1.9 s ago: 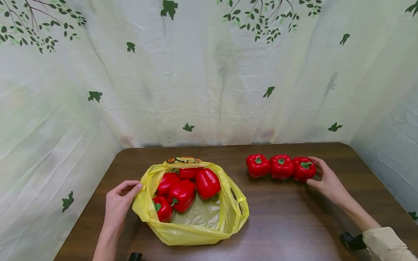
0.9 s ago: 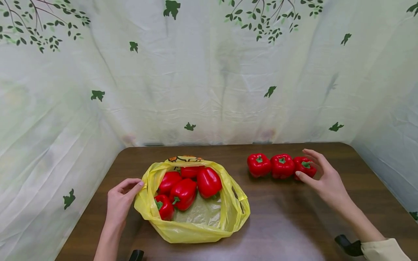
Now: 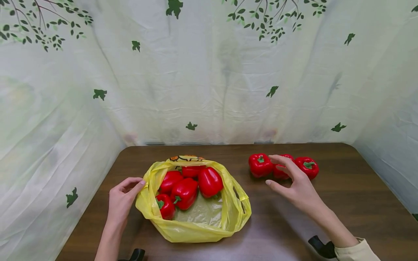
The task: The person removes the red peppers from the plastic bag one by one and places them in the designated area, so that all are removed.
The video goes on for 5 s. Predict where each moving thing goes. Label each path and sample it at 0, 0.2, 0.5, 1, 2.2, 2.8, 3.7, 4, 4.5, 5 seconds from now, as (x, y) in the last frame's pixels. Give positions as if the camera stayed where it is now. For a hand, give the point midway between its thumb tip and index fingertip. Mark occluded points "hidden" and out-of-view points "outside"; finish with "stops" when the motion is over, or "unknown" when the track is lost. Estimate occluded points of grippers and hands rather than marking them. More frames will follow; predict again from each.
red bell pepper: (210, 182) (210, 182) (210, 182) (210, 182) (210, 183) (207, 190) (206, 200) (205, 202) (204, 205) (204, 206)
right hand: (261, 170) (254, 171) (244, 174) (226, 178) (202, 180) (199, 186) (200, 197) (200, 200) (199, 203) (200, 204)

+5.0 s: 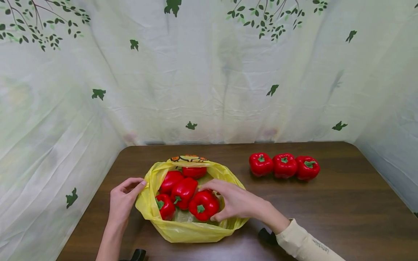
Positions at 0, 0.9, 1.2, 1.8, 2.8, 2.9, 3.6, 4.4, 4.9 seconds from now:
red bell pepper: (204, 206) (221, 194) (229, 192) (254, 187) (296, 188) (299, 188) (326, 188) (340, 181) (337, 173)
right hand: (200, 204) (218, 193) (227, 191) (252, 187) (293, 188) (296, 189) (324, 187) (338, 180) (337, 171)

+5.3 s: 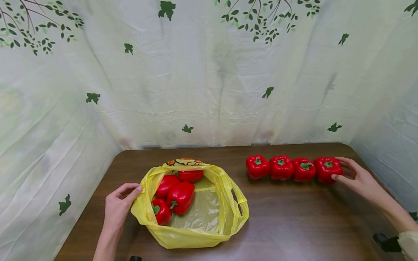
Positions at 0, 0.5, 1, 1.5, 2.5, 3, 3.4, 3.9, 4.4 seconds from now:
right hand: (328, 167) (326, 165) (325, 166) (325, 166) (312, 158) (281, 165) (260, 174) (232, 183) (207, 190)

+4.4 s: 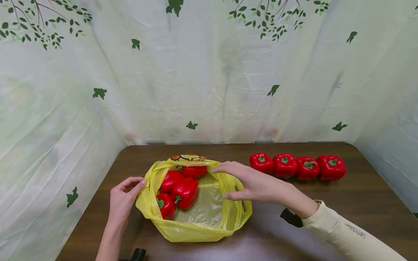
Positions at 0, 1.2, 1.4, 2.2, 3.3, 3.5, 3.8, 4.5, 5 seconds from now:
red bell pepper: (185, 193) (185, 193) (184, 194) (188, 199) (203, 195) (208, 195) (218, 192) (249, 191) (272, 189)
right hand: (212, 185) (180, 188) (178, 191) (183, 198) (202, 194) (208, 194) (217, 191) (247, 189) (271, 188)

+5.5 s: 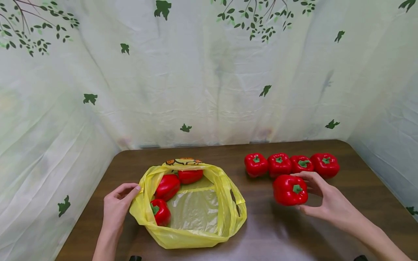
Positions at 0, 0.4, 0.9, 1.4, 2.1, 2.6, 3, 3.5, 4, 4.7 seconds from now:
red bell pepper: (290, 190) (313, 188) (337, 188) (355, 184) (356, 171) (352, 167) (349, 164) stops
right hand: (289, 191) (311, 190) (337, 189) (354, 184) (353, 171) (347, 165) (344, 163) (346, 163) (359, 161) (329, 166)

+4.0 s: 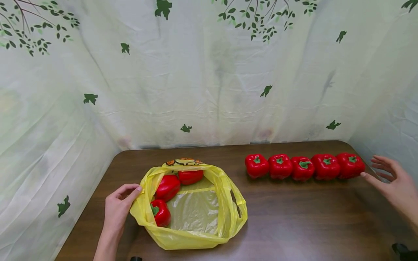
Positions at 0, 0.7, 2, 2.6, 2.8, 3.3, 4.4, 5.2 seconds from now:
red bell pepper: (190, 177) (190, 177) (190, 177) (190, 177) (190, 177) (189, 176) (188, 179) (185, 194)
right hand: (361, 162) (330, 167) (225, 185) (194, 185) (189, 182) (185, 177) (185, 177) (181, 189)

